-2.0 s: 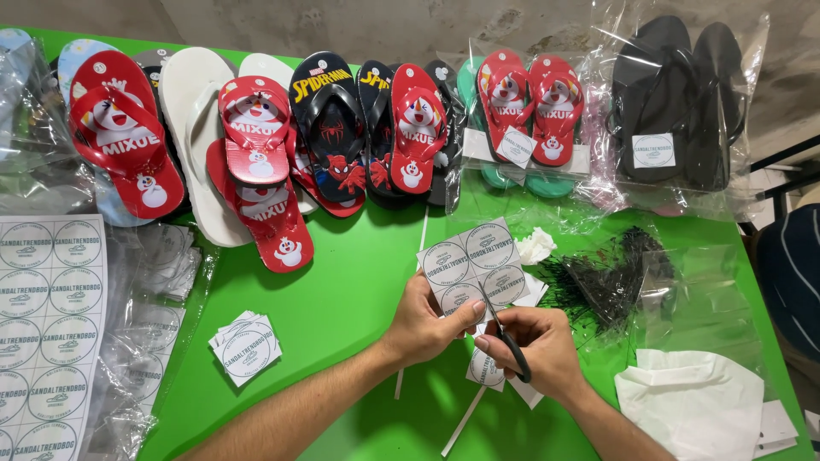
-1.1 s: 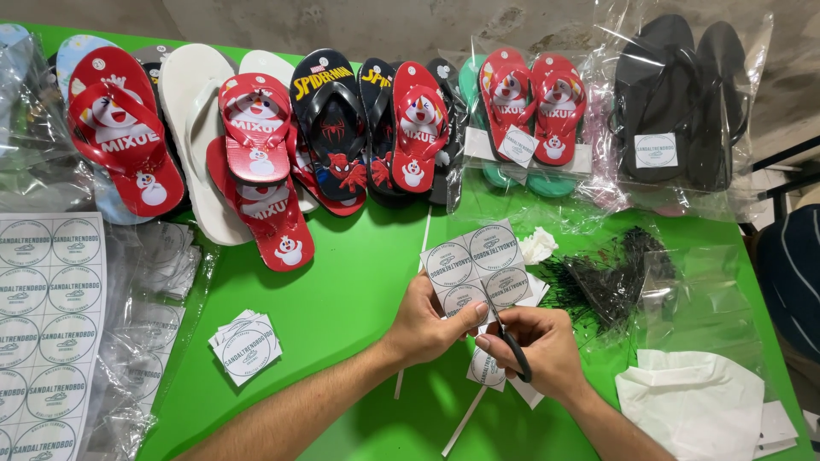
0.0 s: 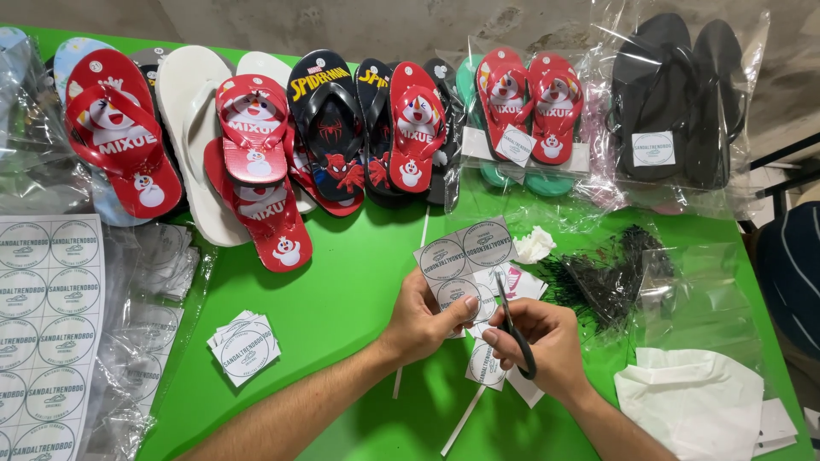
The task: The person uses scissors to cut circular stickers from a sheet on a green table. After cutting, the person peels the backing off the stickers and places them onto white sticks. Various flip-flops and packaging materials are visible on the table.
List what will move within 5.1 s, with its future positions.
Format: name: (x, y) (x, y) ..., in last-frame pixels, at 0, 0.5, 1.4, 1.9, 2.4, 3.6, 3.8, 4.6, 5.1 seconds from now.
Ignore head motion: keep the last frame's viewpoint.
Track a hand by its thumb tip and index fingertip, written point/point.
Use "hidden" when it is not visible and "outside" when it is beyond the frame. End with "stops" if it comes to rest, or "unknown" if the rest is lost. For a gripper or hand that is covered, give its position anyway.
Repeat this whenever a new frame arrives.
black-handled scissors: (511, 325) (540, 306) (549, 301) (554, 301) (553, 295) (494, 327) (500, 322) (506, 327) (494, 334)
small sheet of round logo stickers: (461, 262) (465, 262) (486, 283) (485, 289) (463, 261) (439, 244) (438, 244) (439, 250) (440, 253)
left hand: (476, 299)/(468, 287) (471, 296)/(467, 278) (477, 311)/(480, 292) (475, 287)/(481, 271) (477, 282)/(463, 254) (453, 266)/(441, 246) (454, 266)/(444, 244) (458, 273)/(448, 269) (465, 279)/(452, 270)
right hand: (483, 333)/(492, 329) (514, 305)/(515, 301) (525, 297)/(532, 316) (528, 297)/(536, 298) (524, 296)/(532, 281) (471, 339)/(475, 316) (478, 334)/(480, 313) (479, 336)/(488, 341) (466, 345)/(484, 351)

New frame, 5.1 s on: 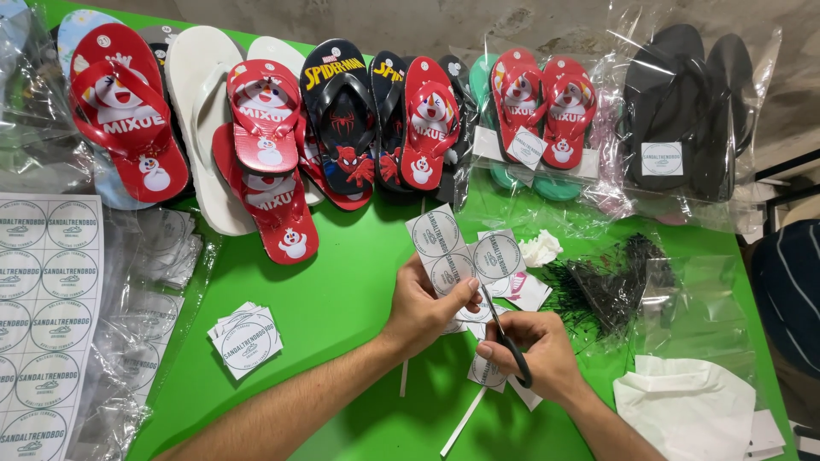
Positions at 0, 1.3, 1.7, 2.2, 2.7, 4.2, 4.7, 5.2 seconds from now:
left hand: (476, 281)/(463, 271) (478, 281)/(468, 284) (478, 282)/(468, 284) (480, 283)/(469, 291) (480, 283)/(473, 293) (483, 290)/(475, 314) stops

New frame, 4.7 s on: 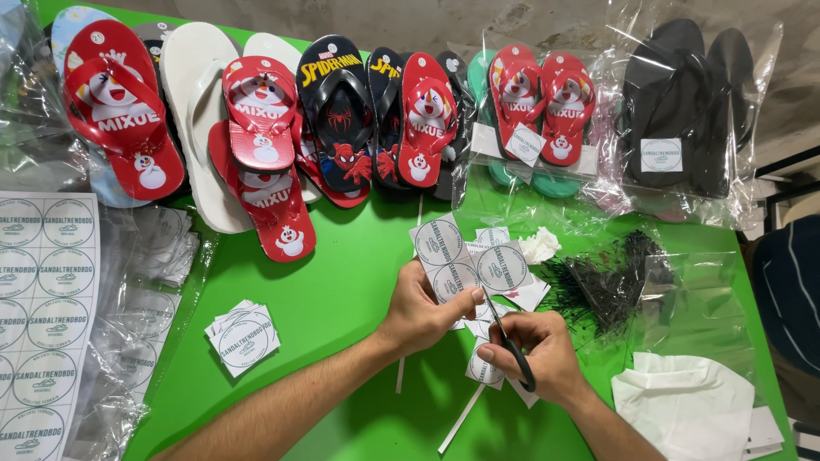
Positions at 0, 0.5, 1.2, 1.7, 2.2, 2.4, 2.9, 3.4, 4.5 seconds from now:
left hand: (482, 290)/(472, 306) (482, 291)/(473, 308) (483, 294)/(473, 311) (487, 294)/(476, 311) (487, 297)/(475, 314) (488, 297)/(474, 315) (488, 299)/(478, 303) (474, 285)/(463, 268) (474, 288)/(471, 267)

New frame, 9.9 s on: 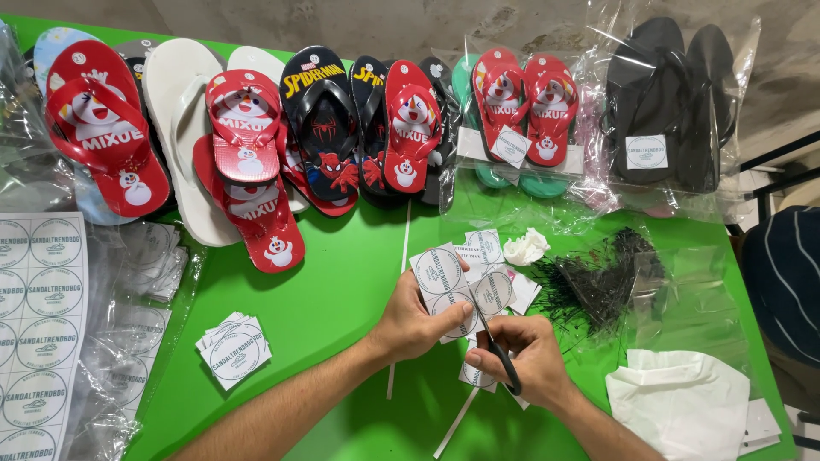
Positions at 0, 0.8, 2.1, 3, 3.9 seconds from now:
black-handled scissors: (492, 343) (493, 343) (493, 342) (504, 330) (523, 320)
left hand: (468, 307)/(466, 274) (472, 309)/(467, 276) (470, 306)/(470, 280) (473, 309)/(469, 287) (468, 301)/(461, 292)
right hand: (464, 357)/(482, 360) (466, 357)/(480, 358) (468, 360)/(478, 357) (479, 337)/(483, 340) (498, 322)/(500, 332)

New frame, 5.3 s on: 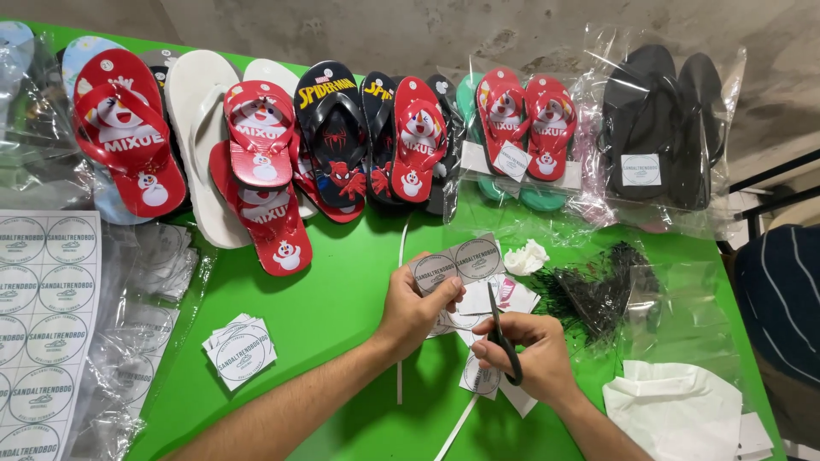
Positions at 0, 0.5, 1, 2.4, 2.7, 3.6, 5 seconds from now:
left hand: (459, 279)/(454, 284) (464, 283)/(459, 298) (464, 286)/(458, 302) (465, 284)/(458, 301) (465, 285)/(459, 300) (466, 286)/(458, 302) (466, 288)/(454, 310)
right hand: (473, 346)/(476, 335) (470, 351)/(481, 354) (466, 351)/(480, 358) (465, 350)/(481, 355) (465, 348)/(481, 356) (467, 347)/(484, 357) (468, 347)/(489, 358)

